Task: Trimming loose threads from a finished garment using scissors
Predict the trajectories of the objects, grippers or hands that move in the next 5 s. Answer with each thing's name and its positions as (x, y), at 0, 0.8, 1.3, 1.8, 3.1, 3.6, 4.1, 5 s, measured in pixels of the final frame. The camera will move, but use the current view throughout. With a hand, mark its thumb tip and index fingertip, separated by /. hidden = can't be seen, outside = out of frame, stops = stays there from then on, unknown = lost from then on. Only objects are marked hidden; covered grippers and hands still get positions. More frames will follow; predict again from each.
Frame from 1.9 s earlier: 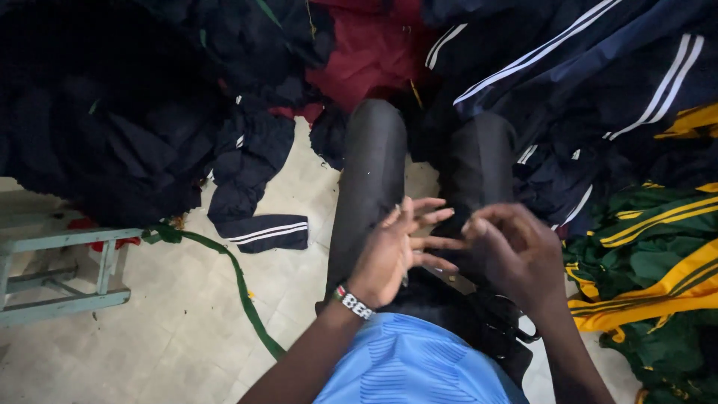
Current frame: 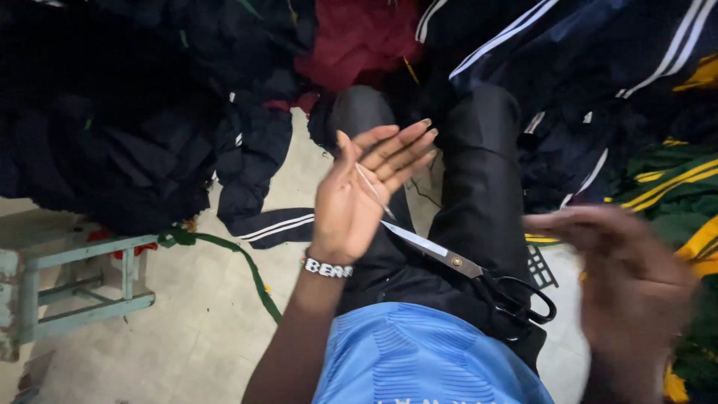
long metal threading needle: (374, 190) (415, 223) (406, 246) (405, 252) (424, 231) (430, 229) (434, 230) (440, 234)
dark navy drawstring: (422, 193) (438, 219) (447, 233) (454, 218) (440, 230) (440, 225) (442, 227) (447, 233)
left hand: (342, 134)/(396, 132) (402, 206)/(394, 179) (413, 222)/(423, 237) (417, 222)/(437, 233) (430, 230)/(435, 245) (436, 234)/(440, 247) (439, 236)/(444, 247) (440, 240)/(446, 248)
right hand: (596, 246)/(586, 217) (445, 233)/(446, 221) (468, 220)/(457, 193) (462, 213)/(468, 199) (449, 228)/(452, 227) (451, 228)/(452, 227) (451, 231)/(455, 231) (454, 234)/(455, 238)

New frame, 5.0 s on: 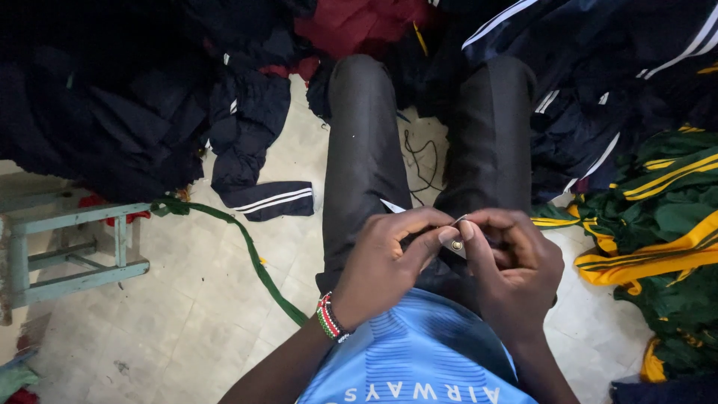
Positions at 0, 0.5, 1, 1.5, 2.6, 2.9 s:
left hand: (455, 229)/(459, 237) (458, 230)/(460, 241) (451, 227)/(452, 239) (449, 226)/(448, 242) (441, 237)/(440, 242) (438, 240)/(427, 253)
right hand: (468, 222)/(468, 225) (470, 225)/(471, 225) (473, 228)/(462, 205) (465, 233)/(461, 204) (457, 230)/(448, 225) (452, 229)/(449, 233)

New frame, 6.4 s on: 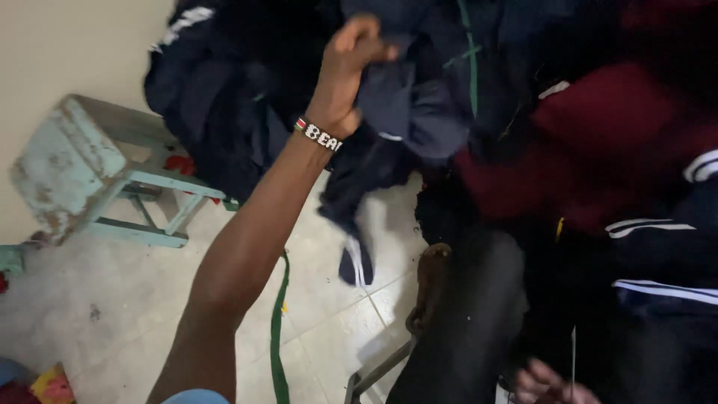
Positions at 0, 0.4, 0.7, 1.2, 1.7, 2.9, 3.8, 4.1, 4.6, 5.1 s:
long metal threading needle: (573, 359) (616, 239) (523, 286) (557, 252) (621, 244) outside outside outside outside outside
navy track pants with white stripes: (393, 129) outside outside (360, 301) hidden outside outside outside outside outside
dark navy drawstring: hidden hidden (524, 366) (518, 287) outside outside outside hidden hidden hidden
right hand: (571, 390)/(535, 365) (563, 274)/(543, 264) (550, 333)/(538, 327) (541, 279)/(530, 265) (595, 283)/(590, 269) outside outside outside outside outside

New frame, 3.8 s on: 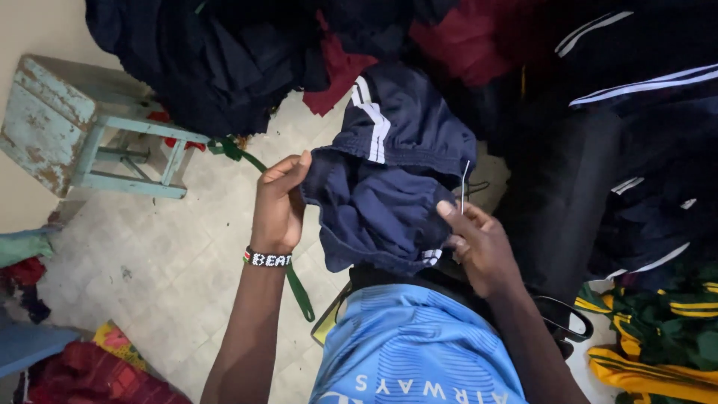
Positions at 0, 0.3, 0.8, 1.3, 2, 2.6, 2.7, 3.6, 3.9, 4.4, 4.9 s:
long metal threading needle: (463, 189) (619, 164) (608, 188) (629, 196) (620, 190) (615, 156) (625, 156) (516, 98) (476, 37) (521, 121) (459, 207)
navy track pants with white stripes: (393, 180) (389, 156) (410, 172) (417, 170) (418, 176) (431, 178) (437, 188) (432, 186) (429, 187) (413, 165) (421, 167)
left hand: (307, 156)/(316, 170) (248, 157)/(260, 145) (265, 173)/(264, 166) (251, 175)/(251, 163) (279, 176)/(272, 182) (405, 198)/(405, 188) (378, 172)/(381, 169) (427, 208)/(411, 190) (417, 198)/(400, 191) (423, 202)/(426, 137) (439, 218)/(437, 138)
right hand: (444, 210)/(442, 213) (541, 190)/(545, 185) (586, 199)/(582, 190) (611, 203)/(608, 193) (602, 220)/(599, 217) (527, 227)/(556, 198) (581, 199)/(576, 199) (497, 174)/(494, 173) (462, 114)/(470, 119) (542, 171)/(511, 167) (481, 252)/(459, 242)

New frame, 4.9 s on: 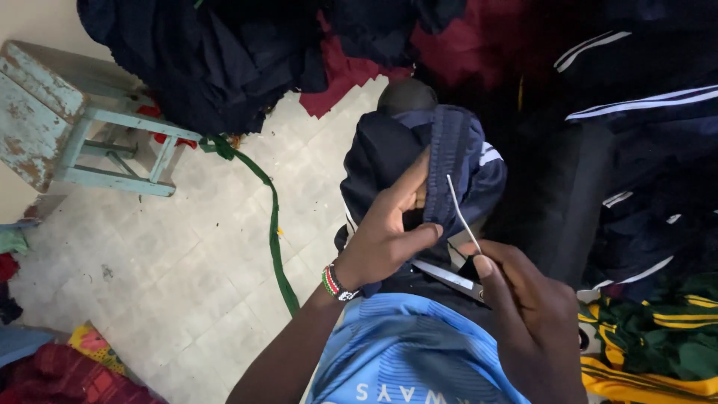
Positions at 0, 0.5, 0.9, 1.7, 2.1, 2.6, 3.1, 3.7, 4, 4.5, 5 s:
long metal threading needle: (462, 215) (458, 217) (455, 228) (465, 228) (457, 221) (460, 224) (445, 236) (458, 225) (465, 220) (426, 185) (416, 170)
navy track pants with white stripes: (424, 174) (424, 168) (419, 168) (416, 167) (416, 170) (421, 176) (440, 181) (436, 184) (437, 185) (434, 186) (429, 181)
dark navy drawstring: hidden hidden hidden hidden hidden hidden (450, 301) (460, 270) (465, 254) (446, 240) (440, 228)
left hand: (441, 226)/(441, 145) (439, 231)/(440, 134) (446, 223)/(435, 135) (441, 241)/(424, 129) (444, 245)/(433, 139) (452, 256)/(441, 151) (445, 192)/(426, 224) (480, 181)/(464, 183) (470, 169)/(452, 187) (427, 124)/(401, 152) (412, 108)/(381, 141)
right hand: (484, 262)/(461, 251) (484, 262)/(458, 266) (483, 272)/(456, 280) (494, 263)/(469, 285) (484, 261)/(460, 272) (480, 256)/(460, 262) (442, 265)/(427, 274) (456, 250)/(442, 256) (477, 237)/(441, 236) (475, 241)/(449, 237) (457, 268)/(456, 262)

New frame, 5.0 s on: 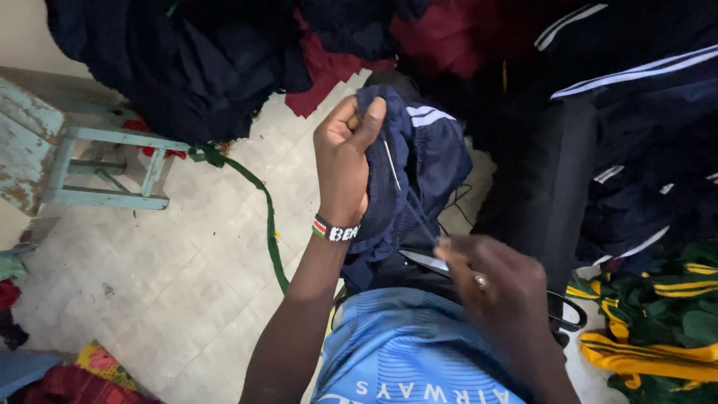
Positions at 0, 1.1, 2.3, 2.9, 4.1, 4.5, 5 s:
long metal threading needle: (392, 164) (429, 208) (450, 229) hidden hidden hidden hidden
navy track pants with white stripes: (406, 174) (411, 176) (421, 178) (412, 175) (419, 183) (433, 187) (435, 194)
dark navy drawstring: (422, 220) (414, 247) (419, 256) hidden hidden hidden hidden
left hand: (382, 102)/(354, 138) (440, 147)/(401, 172) (461, 204)/(449, 208) (430, 218)/(442, 212) (462, 218)/(444, 227) (440, 212)/(406, 228) (425, 213)/(389, 220)
right hand: (442, 259)/(440, 253) (443, 227)/(443, 222) (442, 237)/(434, 260) (478, 204)/(476, 166) (488, 221)/(473, 218) (539, 213)/(525, 183) (526, 186)/(512, 175)

